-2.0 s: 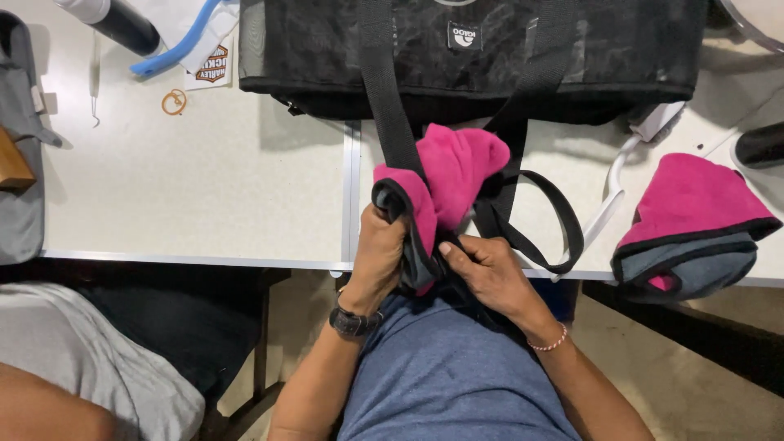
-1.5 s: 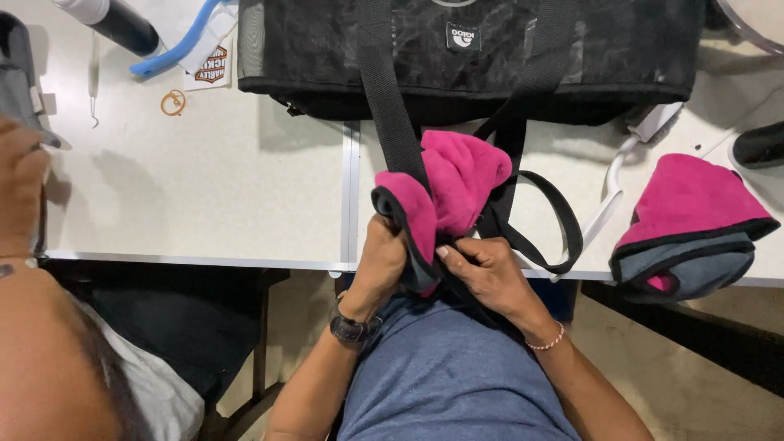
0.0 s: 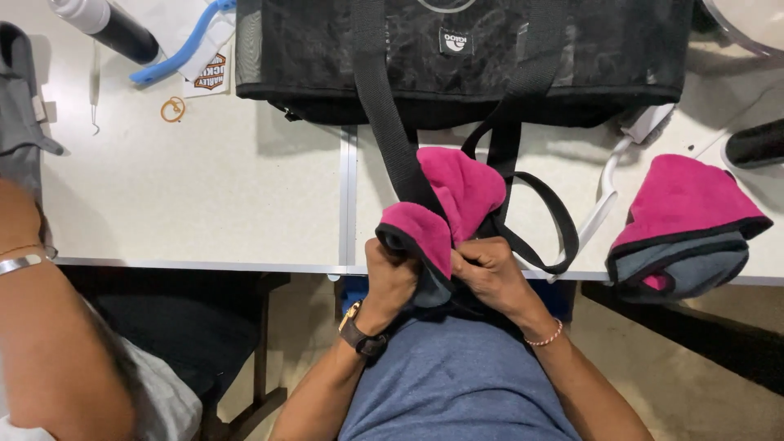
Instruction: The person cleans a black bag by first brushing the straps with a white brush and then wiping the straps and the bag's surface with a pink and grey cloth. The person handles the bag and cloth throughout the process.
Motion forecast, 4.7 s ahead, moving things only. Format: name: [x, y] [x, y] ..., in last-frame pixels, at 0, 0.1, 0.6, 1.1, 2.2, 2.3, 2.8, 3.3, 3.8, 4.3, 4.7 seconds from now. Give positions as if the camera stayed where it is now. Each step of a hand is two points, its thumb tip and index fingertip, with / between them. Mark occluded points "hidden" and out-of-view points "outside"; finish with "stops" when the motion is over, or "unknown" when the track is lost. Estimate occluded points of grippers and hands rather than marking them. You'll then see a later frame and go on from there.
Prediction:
pink and grey cloth: [441, 220] [437, 226] [435, 229] [437, 232] [436, 240] [437, 240] [439, 210] [409, 166] [436, 207] [431, 200] [410, 166]
left hand: [423, 248]/[420, 261] [427, 244]/[418, 264] [422, 246]/[417, 264] [422, 247]/[424, 263] [422, 253]/[427, 269] [421, 250]/[425, 264] [427, 216]/[425, 217] [367, 126]/[366, 124] [433, 227]/[431, 220] [411, 198]/[411, 198] [385, 128]/[388, 123]

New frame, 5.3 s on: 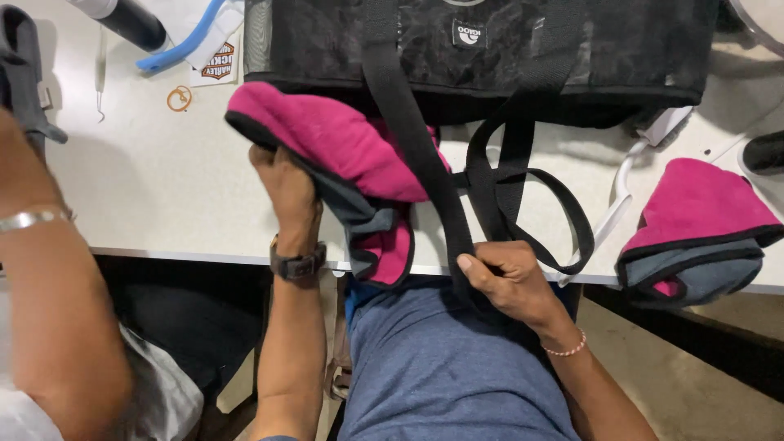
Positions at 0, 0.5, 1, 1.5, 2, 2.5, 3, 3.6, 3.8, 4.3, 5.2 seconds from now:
pink and grey cloth: [349, 165] [372, 212] [380, 214] [533, 272] [645, 302] [643, 290] [558, 251] [572, 227] [583, 208] [579, 225] [518, 232]
left hand: [292, 134]/[294, 140] [345, 216]/[326, 242] [362, 251]/[360, 260] [418, 240]/[442, 242] [454, 202]/[420, 228] [513, 189]/[476, 179] [509, 162]/[495, 149] [519, 186]/[493, 167] [524, 193]/[493, 176] [496, 186]/[485, 167] [502, 189]/[500, 151]
right hand: [463, 256]/[493, 289] outside/[549, 64] [475, 171]/[485, 133] [541, 279]/[501, 265] [731, 278]/[696, 296] [677, 259]/[652, 280] [583, 229]/[570, 214] [593, 191]/[584, 200] [605, 169]/[602, 182] [622, 202]/[610, 227] [508, 150]/[503, 182]

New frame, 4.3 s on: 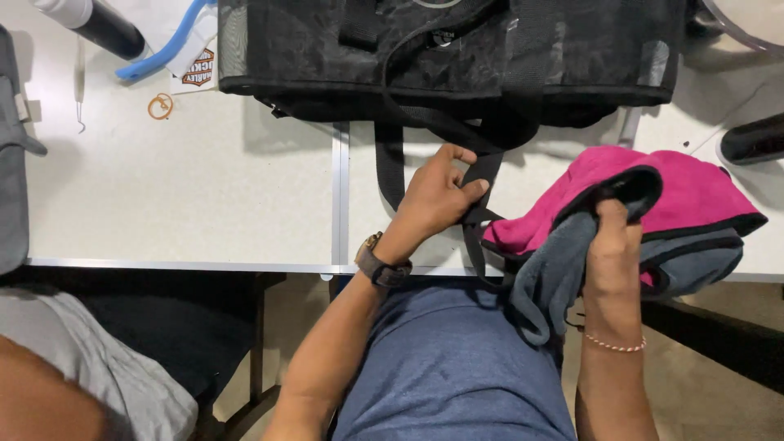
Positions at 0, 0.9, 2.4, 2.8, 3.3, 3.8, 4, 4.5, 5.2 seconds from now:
pink and grey cloth: [566, 220] [506, 229] [528, 231] [521, 230] [525, 227] [505, 214] [500, 216] [520, 217] [506, 210]
left hand: [482, 184]/[472, 165] [488, 187]/[485, 149] [416, 228]/[421, 222] [491, 171]/[499, 157] [469, 166]/[473, 160] [476, 235]/[478, 194] [479, 213]/[477, 165] [461, 195]/[456, 200] [466, 203]/[469, 180]
right hand: [607, 195]/[596, 221] [492, 147]/[488, 180] [514, 153]/[518, 170] [521, 159]/[521, 180] [565, 175]/[535, 197] [475, 199]/[495, 140] [493, 196]/[492, 180] [535, 176]/[558, 200] [525, 192]/[497, 197]

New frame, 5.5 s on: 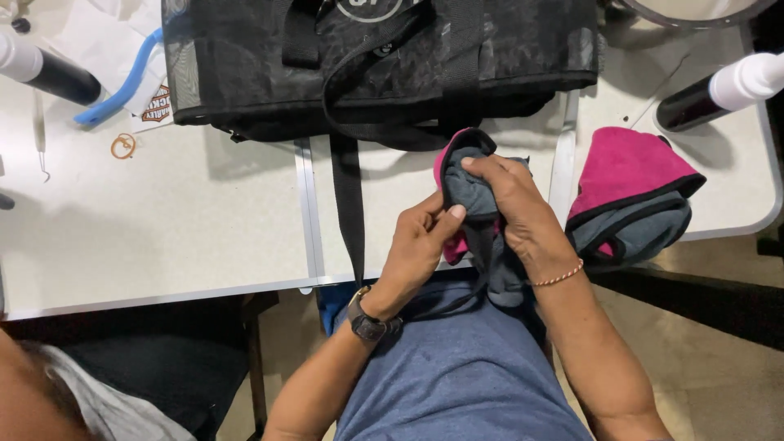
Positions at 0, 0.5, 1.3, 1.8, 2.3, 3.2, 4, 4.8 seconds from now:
pink and grey cloth: [475, 202] [469, 183] [469, 185] [465, 185] [464, 186] [464, 207] [466, 228] [478, 193]
left hand: [459, 206]/[467, 196] [471, 226]/[460, 208] [457, 221]/[458, 204] [433, 131]/[441, 152] [429, 132]/[437, 146] [440, 129]/[446, 134] [441, 129]/[436, 133] [457, 151]/[454, 151]
right hand: [467, 162]/[463, 172] [461, 149]/[463, 153] [455, 145]/[452, 142] [457, 141]/[461, 160] [452, 144]/[459, 167] [447, 184]/[448, 190] [442, 217]/[440, 218] [472, 143]/[454, 142]

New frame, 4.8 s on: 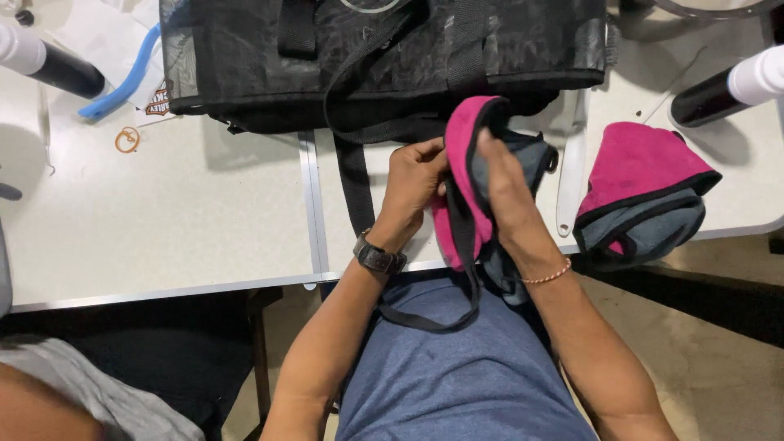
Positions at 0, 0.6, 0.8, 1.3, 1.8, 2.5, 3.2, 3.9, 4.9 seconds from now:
pink and grey cloth: [484, 190] [473, 210] [478, 232] [483, 226] [478, 231] [496, 204] [480, 187] [480, 185] [465, 263]
left hand: [462, 146]/[460, 146] [450, 135]/[453, 139] [445, 125]/[447, 137] [463, 160]/[460, 172] [450, 143]/[447, 162] [469, 184]/[470, 200] [478, 207]/[471, 227] [470, 188]/[470, 219] [449, 134]/[450, 146]
right hand: [478, 138]/[459, 137] [451, 191]/[459, 205] [446, 227]/[463, 239] [462, 209]/[481, 231] [450, 219]/[463, 233] [454, 188]/[463, 207] [460, 116]/[463, 131] [459, 127]/[469, 152] [451, 271]/[459, 276]

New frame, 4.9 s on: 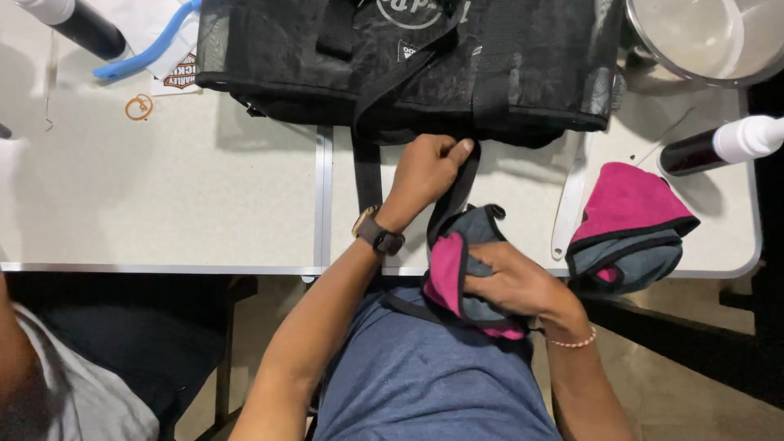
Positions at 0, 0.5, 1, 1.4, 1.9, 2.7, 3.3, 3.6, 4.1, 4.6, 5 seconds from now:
pink and grey cloth: [466, 269] [522, 229] [426, 234] [408, 230] [396, 215] [400, 218] [404, 225] [403, 240] [411, 234] [409, 242] [414, 236]
black mesh bag with straps: [407, 66] [420, 58] [428, 53] [429, 59] [429, 60] [434, 62] [439, 67] [433, 67] [433, 71] stops
left hand: [464, 146]/[462, 158] [380, 159]/[353, 147] [359, 145]/[356, 134] [363, 180]/[348, 143] [360, 196]/[360, 164] [350, 127]/[348, 144] [346, 121]/[343, 123] [339, 119]/[341, 127] [360, 137]/[352, 158] [368, 134]/[359, 159] [369, 135]/[365, 157]
right hand: [451, 276]/[458, 281] [450, 235]/[458, 245] [395, 193]/[402, 208] [362, 160]/[366, 180] [357, 128]/[355, 147] [359, 134]/[360, 147] [349, 168]/[362, 179] [337, 215]/[362, 224] [354, 184]/[373, 205] [364, 200]/[380, 217] [363, 195]/[373, 206]

